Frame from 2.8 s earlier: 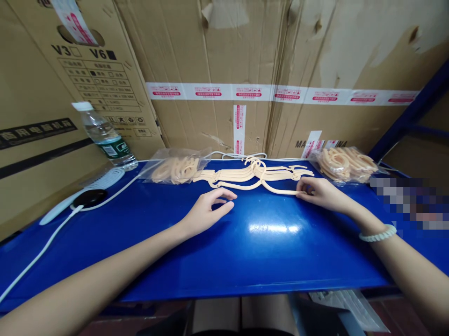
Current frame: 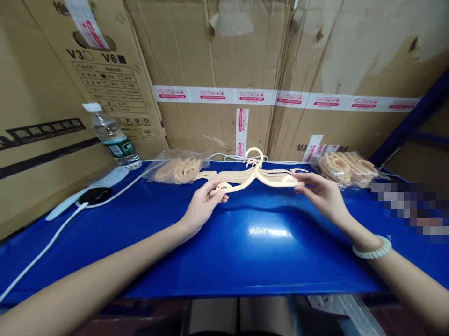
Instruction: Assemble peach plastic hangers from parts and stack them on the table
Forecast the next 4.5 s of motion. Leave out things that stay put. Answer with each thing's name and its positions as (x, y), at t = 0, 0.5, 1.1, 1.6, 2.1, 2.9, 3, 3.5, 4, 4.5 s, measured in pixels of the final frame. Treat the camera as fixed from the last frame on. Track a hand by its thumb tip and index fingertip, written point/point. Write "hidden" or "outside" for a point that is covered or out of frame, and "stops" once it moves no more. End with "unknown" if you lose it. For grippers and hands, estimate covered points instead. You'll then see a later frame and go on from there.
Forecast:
peach folding plastic hanger: (256, 174) (258, 212) (255, 205) (255, 206) (253, 211) (247, 207) stops
left hand: (228, 190)/(228, 182) (240, 198)/(232, 178) (247, 211)/(249, 191) (248, 217)/(250, 186) (248, 225)/(254, 191) (241, 219)/(243, 207) (240, 218)/(242, 207) (239, 217)/(242, 206) (232, 197)/(220, 210) (232, 199)/(230, 199)
right hand: (295, 185)/(291, 176) (278, 200)/(282, 196) (269, 221)/(255, 202) (269, 225)/(255, 207) (267, 226)/(252, 205) (268, 223)/(253, 212) (267, 224)/(252, 210) (268, 225)/(257, 216) (279, 205)/(286, 212) (276, 208)/(283, 212)

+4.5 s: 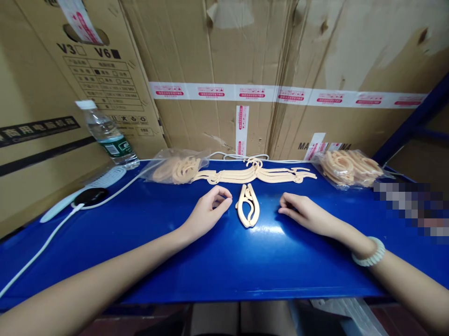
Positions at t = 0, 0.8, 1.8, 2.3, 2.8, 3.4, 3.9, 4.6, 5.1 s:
peach folding plastic hanger: (255, 175) (255, 175) (255, 175) (255, 175) (255, 175) (262, 178) (283, 150) (261, 174) (252, 177)
left hand: (232, 199)/(230, 199) (232, 198)/(226, 208) (230, 202)/(228, 198) (230, 203)/(229, 202) (230, 204)/(229, 202) (230, 203)/(229, 202) (228, 195)/(224, 179) (232, 199)/(226, 173) (228, 194)/(233, 186)
right hand: (277, 209)/(285, 212) (278, 209)/(277, 213) (278, 210)/(277, 213) (279, 210)/(278, 214) (289, 192)/(285, 177) (295, 189)/(297, 191) (311, 177)/(311, 169) (299, 190)/(297, 188) (296, 190)/(289, 188)

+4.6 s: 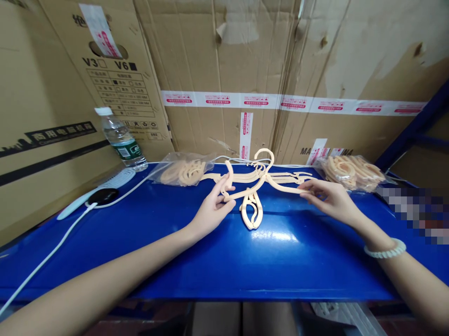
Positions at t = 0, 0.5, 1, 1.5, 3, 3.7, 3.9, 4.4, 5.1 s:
peach folding plastic hanger: (265, 177) (257, 180) (258, 178) (263, 215) (266, 204) (282, 207) (276, 207) (273, 208) (271, 207)
left hand: (236, 201)/(231, 176) (233, 197)/(238, 189) (235, 197)/(238, 188) (240, 198)/(231, 179) (255, 221)/(259, 195) (247, 225)/(258, 203) (252, 238)/(265, 229) (253, 240)/(264, 230) (247, 224)/(254, 216)
right hand: (301, 194)/(300, 192) (299, 193)/(292, 191) (294, 194)/(288, 180) (293, 193)/(292, 183) (278, 213)/(266, 200) (280, 223)/(272, 196) (275, 229)/(267, 201) (276, 226)/(267, 209) (278, 225)/(270, 209)

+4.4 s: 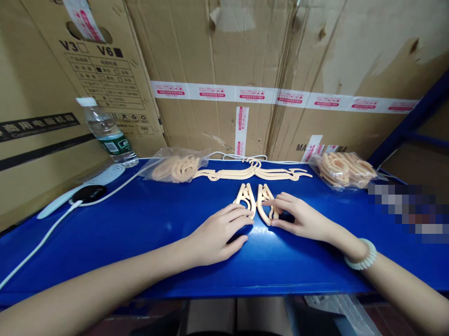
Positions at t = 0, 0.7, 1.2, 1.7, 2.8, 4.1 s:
left hand: (247, 236)/(258, 226) (242, 221)/(249, 213) (230, 195)/(226, 207) (230, 195)/(221, 206) (232, 204)/(236, 201) (232, 206)/(235, 205)
right hand: (271, 223)/(262, 205) (273, 221)/(265, 205) (280, 207)/(286, 212) (277, 205)/(289, 210) (280, 204)/(274, 203) (403, 183)/(397, 184)

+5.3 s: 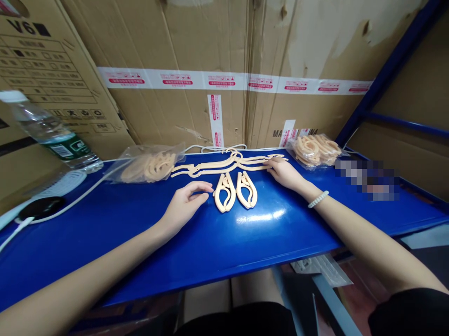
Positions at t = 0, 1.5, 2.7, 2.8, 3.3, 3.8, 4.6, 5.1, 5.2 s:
peach folding plastic hanger: (236, 164) (231, 156) (227, 160) (228, 172) (227, 201) (229, 196) (264, 178) (260, 188) (260, 188)
left hand: (211, 194)/(212, 192) (204, 182)/(195, 163) (204, 181)/(195, 165) (203, 179)/(190, 165) (217, 189)/(211, 180) (220, 191)/(213, 182) (217, 197)/(223, 190) (233, 231)/(241, 203) (234, 232)/(241, 203)
right hand: (268, 169)/(262, 166) (268, 169)/(266, 167) (265, 166)/(261, 159) (266, 164)/(263, 160) (245, 200)/(240, 197) (244, 204)/(230, 195) (268, 187)/(255, 168) (264, 202)/(253, 176) (262, 202)/(251, 176)

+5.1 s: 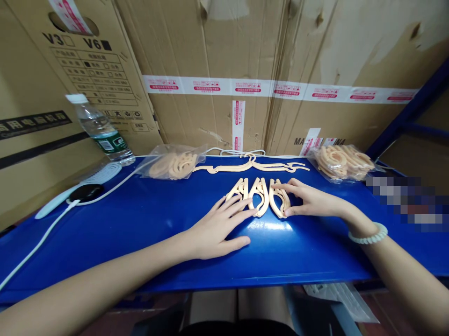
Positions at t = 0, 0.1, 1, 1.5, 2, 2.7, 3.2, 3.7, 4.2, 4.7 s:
peach folding plastic hanger: (279, 199) (278, 199) (275, 195) stops
peach folding plastic hanger: (252, 164) (252, 164) (252, 164) (252, 164) (252, 164) (252, 164) (255, 167) (259, 163) (264, 148) (245, 169)
left hand: (249, 241)/(258, 212) (250, 242)/(259, 212) (238, 217)/(250, 201) (237, 214)/(249, 200) (231, 209)/(239, 204) (222, 186)/(215, 195) (224, 188)/(212, 195) (223, 184)/(211, 193) (219, 179)/(211, 166) (226, 189)/(228, 181)
right hand: (282, 215)/(271, 185) (280, 214)/(270, 184) (276, 215)/(266, 182) (272, 214)/(264, 182) (274, 196)/(270, 181) (289, 174)/(285, 167) (289, 177)/(288, 175) (291, 175)/(292, 176) (301, 169)/(298, 163) (292, 177)/(283, 173)

